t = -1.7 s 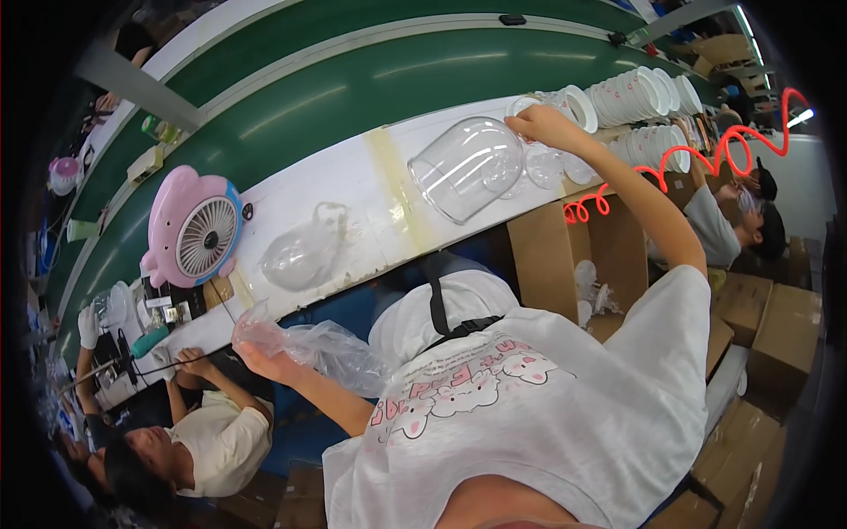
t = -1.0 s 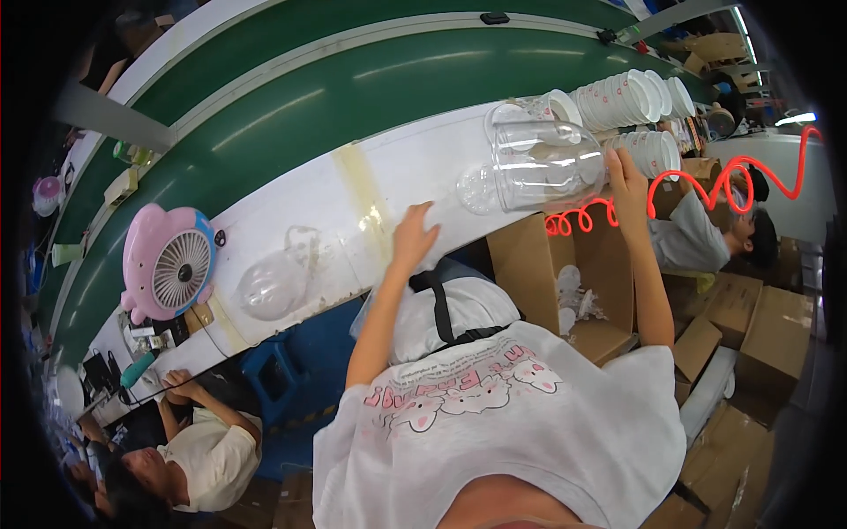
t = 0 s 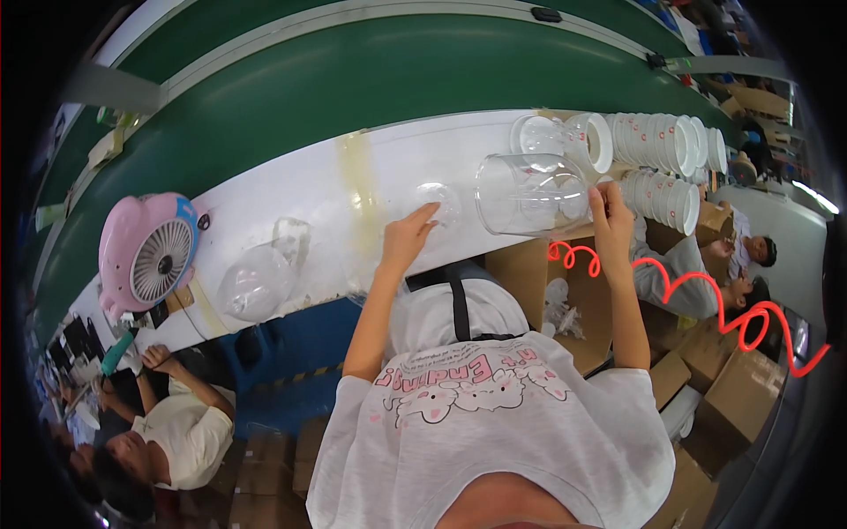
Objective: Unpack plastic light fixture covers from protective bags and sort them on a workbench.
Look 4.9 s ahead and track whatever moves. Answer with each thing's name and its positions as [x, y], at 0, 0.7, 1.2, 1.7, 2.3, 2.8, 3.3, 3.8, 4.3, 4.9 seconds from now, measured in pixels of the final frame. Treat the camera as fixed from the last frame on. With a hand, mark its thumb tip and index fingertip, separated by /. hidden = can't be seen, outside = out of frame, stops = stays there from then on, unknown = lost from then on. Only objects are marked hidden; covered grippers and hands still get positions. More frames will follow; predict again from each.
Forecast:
clear plastic dome cover: [533, 194] [550, 203] [632, 244] [624, 218] [555, 138] [487, 89] [205, 274] [168, 376] [165, 374] [161, 396]
clear plastic bag: [364, 271] [343, 299] hidden hidden [391, 206] [275, 266] [289, 388] [269, 352] [305, 366] [303, 373]
clear textured plastic disc: [435, 205] [393, 209] [389, 218] stops
white round base with clear ornament: [536, 139] [536, 139] [536, 147] [503, 149] [393, 101] [209, 158] [200, 370] [213, 306] stops
left hand: [436, 223]/[437, 205] [414, 225]/[413, 209] [517, 143]/[503, 130] [480, 136]/[482, 122] [359, 113]/[356, 107] [183, 193]/[175, 179] [206, 383]/[200, 378] [223, 317]/[218, 313] [264, 360]/[260, 355] [265, 364]/[262, 359]
right hand: [595, 190]/[598, 196] [607, 205]/[610, 207] [684, 268]/[678, 268] [681, 244]/[676, 243] [630, 133]/[623, 135] [578, 57]/[570, 61] [174, 208]/[195, 187] [144, 360]/[138, 345] [146, 370]/[139, 356] [145, 393]/[137, 380]

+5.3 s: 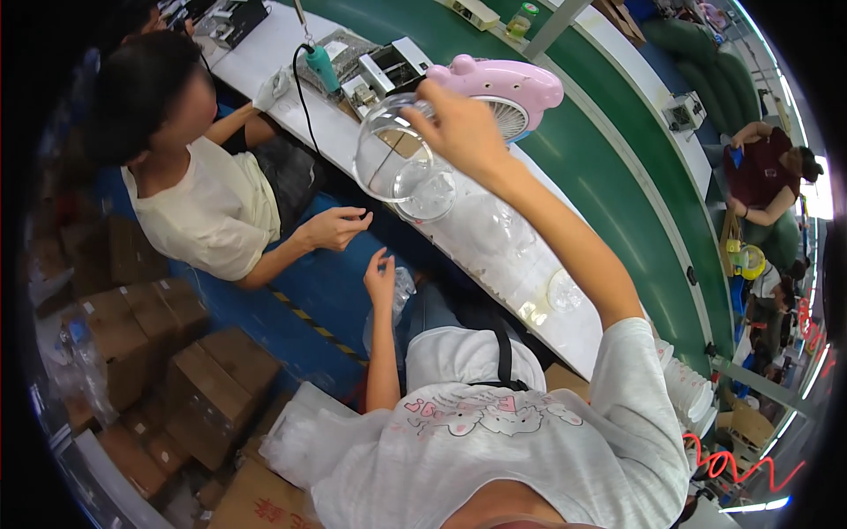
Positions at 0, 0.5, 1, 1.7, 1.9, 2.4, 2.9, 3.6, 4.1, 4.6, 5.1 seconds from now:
clear plastic dome cover: [397, 149] [421, 178] [418, 186] [424, 187] [425, 186] [431, 184] [434, 182] [430, 185] [432, 184] [432, 182] [420, 188]
clear plastic bag: [397, 298] [399, 301] [406, 305] [405, 309] [404, 309] [398, 307] [394, 294] [398, 297] [398, 293] [402, 292] [421, 266]
left hand: [392, 257]/[386, 247] [414, 226]/[396, 214] [421, 222]/[405, 208] [421, 223]/[406, 207] [421, 224]/[406, 207] [425, 221]/[398, 204] [435, 218]/[396, 198] [435, 219]/[401, 200] [434, 217]/[403, 200] [432, 215]/[402, 201] [405, 233]/[393, 224]
right hand: [411, 113]/[427, 99] [436, 150]/[449, 142] [428, 163]/[444, 156] [437, 158]/[463, 161] [439, 154]/[466, 161] [438, 155]/[463, 164] [443, 168]/[462, 165] [434, 173]/[450, 165] [433, 174]/[447, 164] [432, 173]/[447, 161] [439, 182]/[456, 158]

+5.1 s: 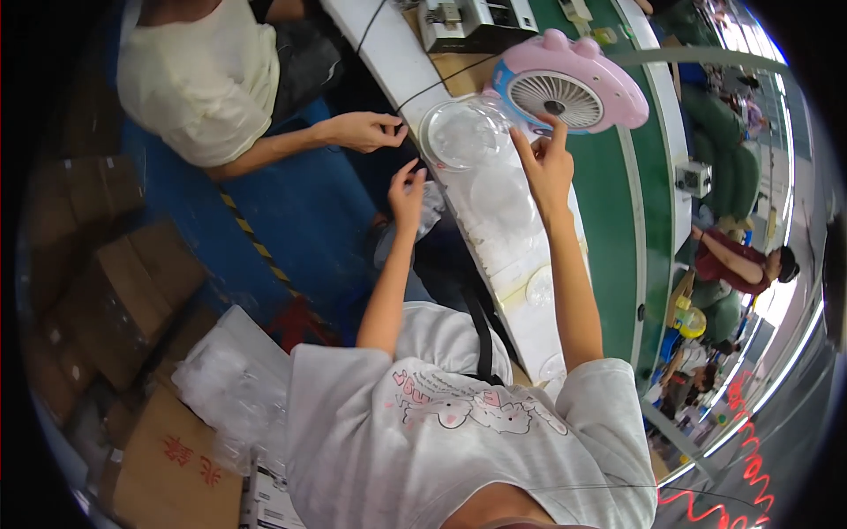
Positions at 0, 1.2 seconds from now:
clear plastic bag: [423, 214] [438, 297]
left hand: [420, 173]/[409, 158] [435, 287]/[438, 272]
right hand: [508, 139]/[534, 125] [487, 335]/[486, 322]

